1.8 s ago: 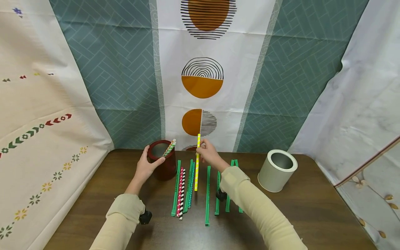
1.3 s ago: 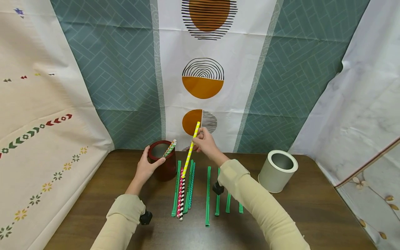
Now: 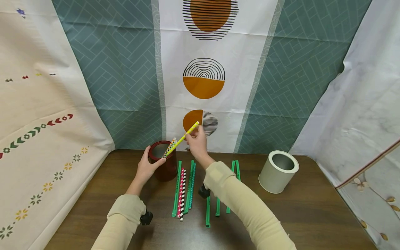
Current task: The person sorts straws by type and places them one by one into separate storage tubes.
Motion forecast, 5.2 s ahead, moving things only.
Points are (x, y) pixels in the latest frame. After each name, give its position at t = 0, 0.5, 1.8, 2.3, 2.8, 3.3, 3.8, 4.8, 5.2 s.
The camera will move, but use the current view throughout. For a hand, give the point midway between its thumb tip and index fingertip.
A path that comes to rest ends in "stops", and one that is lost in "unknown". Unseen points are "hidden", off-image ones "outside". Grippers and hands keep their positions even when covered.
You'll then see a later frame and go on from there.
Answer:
yellow straw: (182, 139) (178, 143) (170, 149) stops
right hand: (186, 130) (182, 136) (186, 148) (192, 156) (193, 164) (191, 171) (190, 175) (194, 177) (195, 172)

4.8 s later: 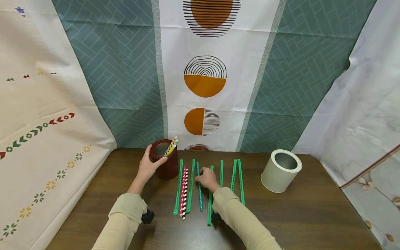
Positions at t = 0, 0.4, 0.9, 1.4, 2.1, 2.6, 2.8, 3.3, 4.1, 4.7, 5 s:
teal patterned straw: (199, 186) (200, 183) (199, 169) (195, 149) (189, 135) (183, 137) (181, 138) (178, 141) (172, 148) stops
right hand: (195, 176) (196, 171) (198, 158) (196, 141) (192, 129) (184, 132) (182, 134) (178, 138) (183, 149) (185, 163) (185, 169)

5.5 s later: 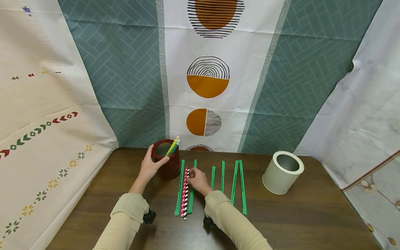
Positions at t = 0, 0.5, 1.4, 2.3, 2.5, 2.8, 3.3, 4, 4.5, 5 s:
black and white striped straw: (187, 194) (187, 194) (196, 194) (191, 165) (191, 157) (192, 147) (191, 136) (181, 142) (175, 148) (175, 148)
green wrapped straw: (193, 187) (195, 189) (203, 193) stops
right hand: (186, 177) (185, 179) (190, 179) (196, 152) (197, 144) (201, 137) (200, 129) (184, 136) (179, 145) (182, 151)

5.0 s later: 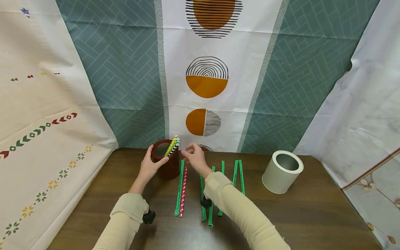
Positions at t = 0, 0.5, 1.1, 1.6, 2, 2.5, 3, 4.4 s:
red dotted straw: (184, 192) (184, 192) (184, 192) (184, 192) (183, 192) (188, 192) (190, 191) (190, 146)
right hand: (182, 151) (183, 160) (184, 169) (183, 175) (182, 179) (183, 183) (185, 183) (192, 138)

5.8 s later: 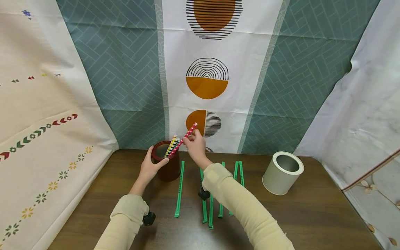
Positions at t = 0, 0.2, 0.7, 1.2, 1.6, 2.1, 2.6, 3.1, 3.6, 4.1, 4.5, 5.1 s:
red dotted straw: (182, 140) (179, 144) (174, 149) stops
green wrapped straw: (180, 189) (180, 189) (180, 189) (180, 189) (180, 189) (180, 189) (180, 189) (180, 189) (180, 189) (185, 188) (188, 188) (189, 188)
right hand: (183, 136) (180, 139) (182, 147) (195, 159) (218, 165) (249, 165) (278, 162) (289, 163) (293, 164) stops

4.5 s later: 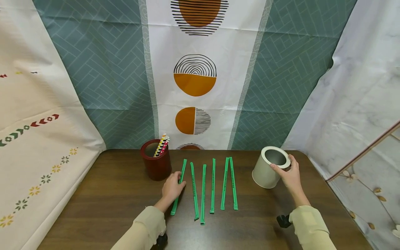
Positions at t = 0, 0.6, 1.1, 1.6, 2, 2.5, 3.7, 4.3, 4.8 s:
green wrapped straw: (179, 187) (180, 187) (181, 187) (181, 186) (182, 182) (191, 174) (212, 156) (234, 139) (250, 136)
left hand: (182, 178) (182, 174) (183, 176) (183, 175) (185, 172) (191, 161) (209, 145) (227, 131) (243, 132)

